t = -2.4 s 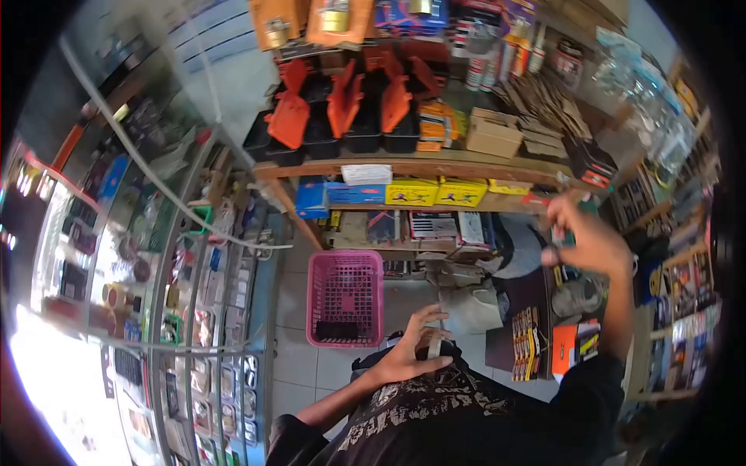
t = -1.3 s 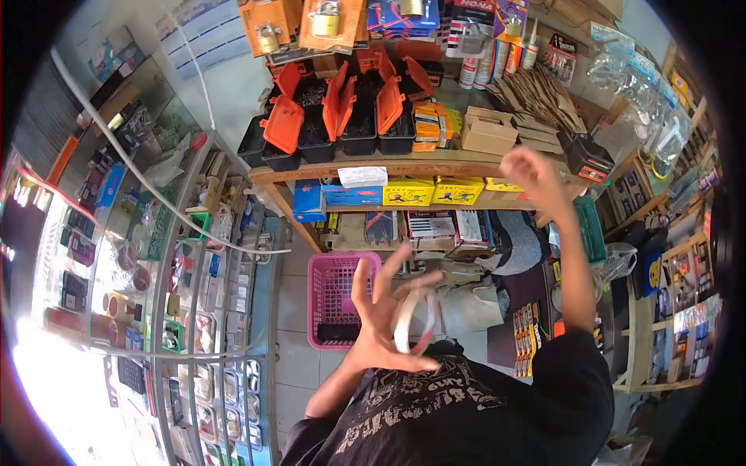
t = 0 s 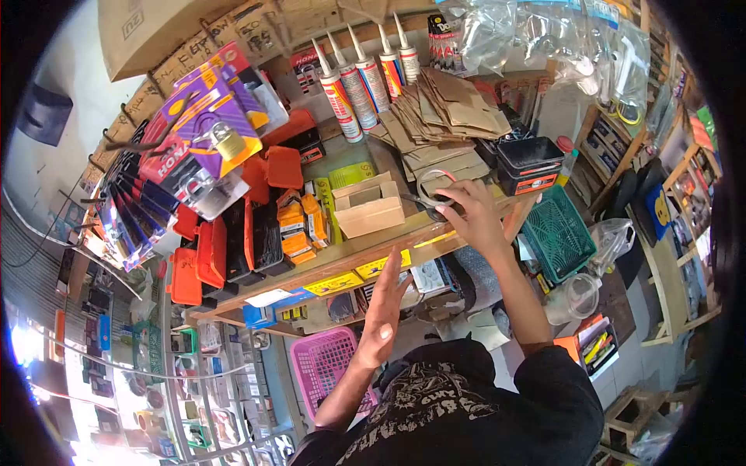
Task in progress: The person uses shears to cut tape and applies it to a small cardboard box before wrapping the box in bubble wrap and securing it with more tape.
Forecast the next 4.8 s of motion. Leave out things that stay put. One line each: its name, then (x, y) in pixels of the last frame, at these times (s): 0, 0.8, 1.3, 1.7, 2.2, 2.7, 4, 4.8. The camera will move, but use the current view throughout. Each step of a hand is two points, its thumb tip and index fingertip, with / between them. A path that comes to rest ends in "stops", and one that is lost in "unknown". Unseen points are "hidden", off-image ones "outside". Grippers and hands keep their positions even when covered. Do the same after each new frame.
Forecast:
small brown cardboard box: (368, 205) (368, 205) (368, 205) (373, 204) (375, 210) (393, 221) (401, 214) (400, 214)
short strip of clear tape: hidden (431, 236) (446, 228) (435, 210) (423, 199) (415, 200) (417, 198) (413, 195)
left hand: (392, 330)/(390, 250) (451, 294)/(427, 233) (430, 263)/(404, 218) (379, 195)/(377, 171) (392, 209)/(386, 184) (412, 229)/(403, 195) (410, 233)/(400, 216) (406, 228)/(400, 205)
right hand: (443, 207)/(440, 190) (435, 246)/(443, 231) (444, 236)/(456, 215) (449, 208)/(444, 199) (437, 198)/(431, 193) (422, 195)/(422, 182) (421, 191)/(419, 177) (417, 189)/(415, 177)

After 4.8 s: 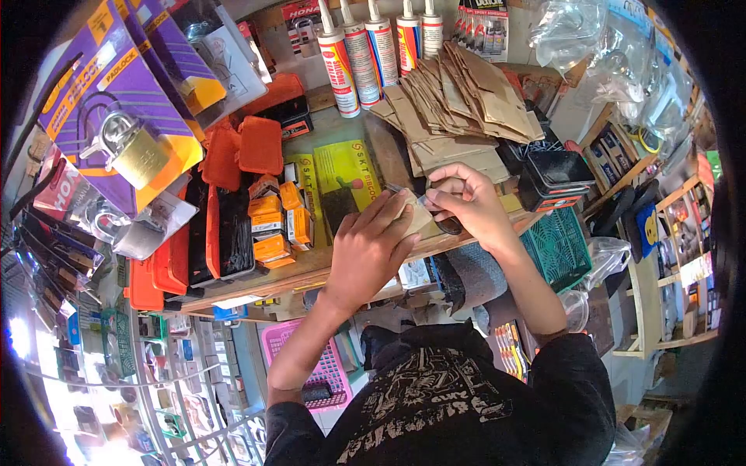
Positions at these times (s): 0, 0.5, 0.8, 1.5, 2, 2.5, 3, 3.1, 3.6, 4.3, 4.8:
left hand: (411, 242)/(407, 212) (412, 239)/(409, 191) (413, 239)/(410, 190) (412, 239)/(409, 195) (411, 238)/(412, 200) stops
right hand: (431, 194)/(428, 178) (425, 196)/(422, 176) (425, 195)/(422, 171) (420, 194)/(420, 175) (423, 194)/(418, 170) (433, 190)/(428, 171) (434, 202)/(437, 229) (433, 205)/(428, 224) (429, 225)/(418, 211) (442, 210)/(414, 203) (462, 194)/(432, 193)

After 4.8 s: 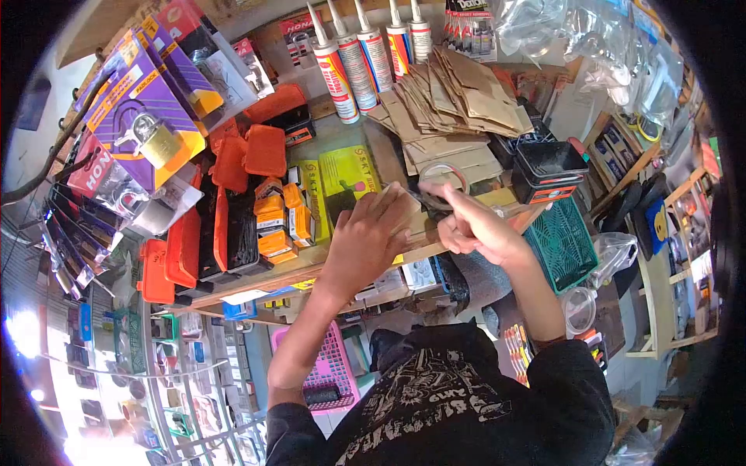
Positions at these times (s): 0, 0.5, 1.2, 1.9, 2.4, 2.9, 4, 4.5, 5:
roll of clear tape: (444, 184) (444, 184) (444, 184) (444, 184) (444, 184) (444, 184) (444, 184) (440, 187) (477, 198)
small brown cardboard box: (395, 210) (394, 213) (395, 211) (385, 208) (371, 215) (366, 208) (374, 207) (376, 205) (381, 197)
left hand: (407, 239)/(405, 196) (418, 242)/(407, 195) (420, 230)/(402, 184) (410, 220)/(397, 192) (379, 183)/(352, 180) (358, 165)/(345, 171) (355, 170)/(340, 175) (356, 172)/(344, 174) (373, 165)/(357, 154)
right hand: (448, 185)/(423, 188) (470, 180)/(449, 181) (501, 192)/(482, 186) (497, 198)/(481, 188) (457, 210)/(450, 191) (404, 248)/(400, 217) (426, 224)/(424, 193) (447, 214)/(447, 200) (491, 227)/(492, 214)

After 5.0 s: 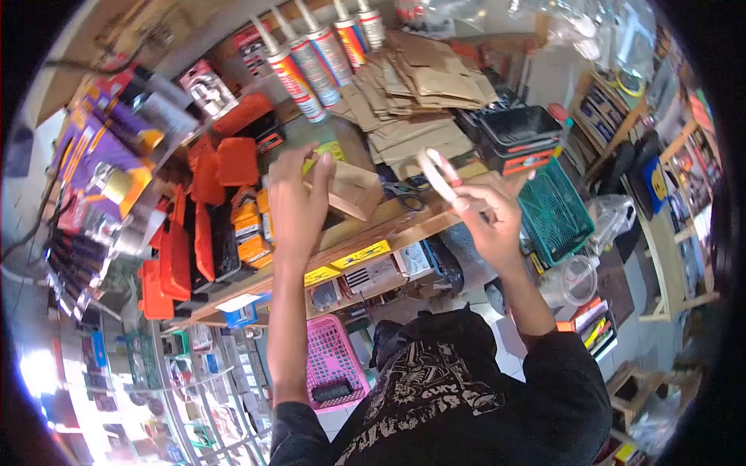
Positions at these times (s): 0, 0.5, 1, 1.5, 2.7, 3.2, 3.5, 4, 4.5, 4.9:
roll of clear tape: (441, 177) (464, 237) (437, 260) (429, 284) (380, 266) (376, 260) (374, 271) (418, 338) (417, 350) (419, 346)
black-handled shears: (402, 191) (402, 191) (402, 191) (402, 191) (410, 185) (422, 183) (440, 162) (457, 312) (438, 323) (439, 324)
left hand: (327, 160)/(312, 153) (458, 238)/(458, 215) (419, 251)/(422, 241) (438, 318)/(423, 245) (404, 305)/(365, 217) (397, 295)/(361, 214) (398, 309)/(368, 227) (434, 370)/(417, 308) (407, 335)/(417, 330) (413, 332)/(421, 324)
right hand: (454, 205)/(454, 191) (458, 269)/(462, 254) (424, 287)/(435, 280) (422, 270)/(424, 283) (425, 193)/(423, 176) (448, 201)/(444, 184) (467, 187)/(461, 150) (488, 329)/(474, 295) (470, 335)/(455, 301) (473, 337)/(456, 303)

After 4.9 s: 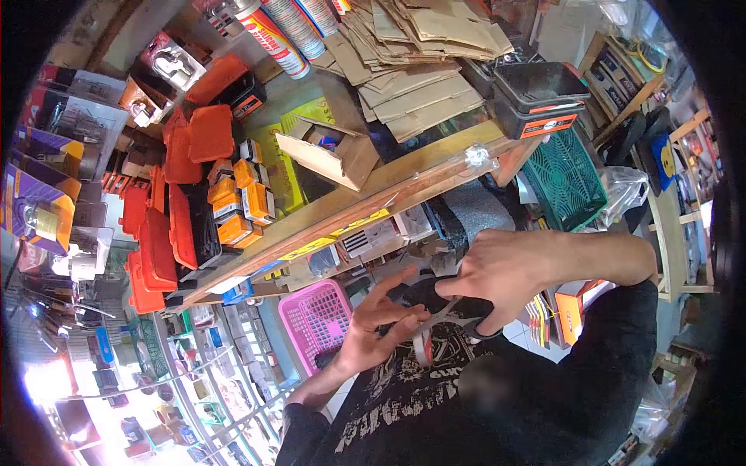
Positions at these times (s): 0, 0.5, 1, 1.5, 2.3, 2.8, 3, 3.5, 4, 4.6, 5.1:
roll of clear tape: (422, 341) (423, 342) (418, 351) (416, 356) (422, 349) (417, 318) (379, 288) (370, 237) (416, 116) stops
black-handled shears: (444, 313) (444, 318) (437, 326) (431, 334) (460, 285) (396, 135) (388, 136) stops
short strip of clear tape: hidden hidden hidden hidden hidden hidden hidden hidden (319, 229) (346, 206) (347, 154)
left hand: (415, 321)/(424, 311) (415, 320)/(425, 313) (412, 327)/(423, 322) (407, 330)/(419, 325) (396, 309)/(409, 280) (435, 343)/(396, 259) (413, 316)/(338, 235) (419, 268)/(323, 208) (269, 306)/(317, 191) (378, 302)/(339, 186) (306, 187)/(259, 155)
right hand: (481, 330)/(464, 290) (478, 334)/(460, 296) (470, 348)/(456, 306) (468, 350)/(455, 311) (499, 323)/(492, 260) (406, 153)/(417, 131) (405, 152)/(411, 135) (391, 270)/(394, 254) (427, 150)/(423, 135) (356, 223)/(349, 182) (356, 165)/(365, 134)

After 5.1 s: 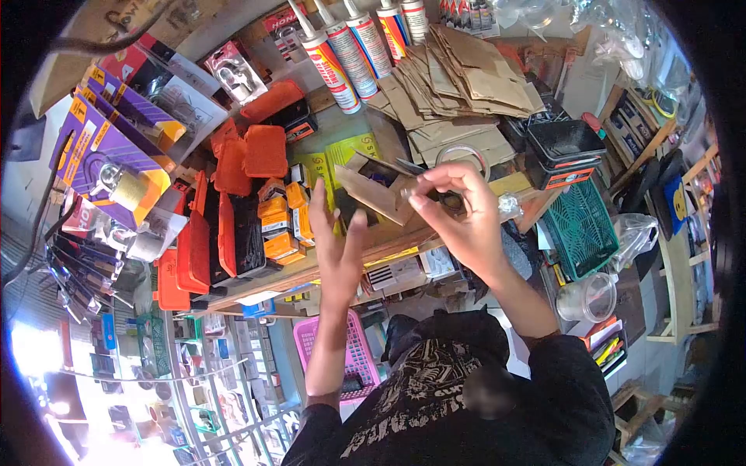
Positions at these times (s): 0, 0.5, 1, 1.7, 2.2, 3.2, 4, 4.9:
left hand: (363, 216)/(321, 181) (374, 214)/(350, 196) (347, 199)/(343, 195) (361, 194)/(347, 198) (363, 199)/(347, 202) (350, 201)/(358, 190) (344, 208)/(352, 198) (346, 203)/(355, 191)
right hand: (415, 202)/(425, 177) (402, 202)/(383, 179) (412, 209)/(395, 192) (412, 207)/(396, 196) (410, 208)/(397, 197) (405, 204)/(395, 189) stops

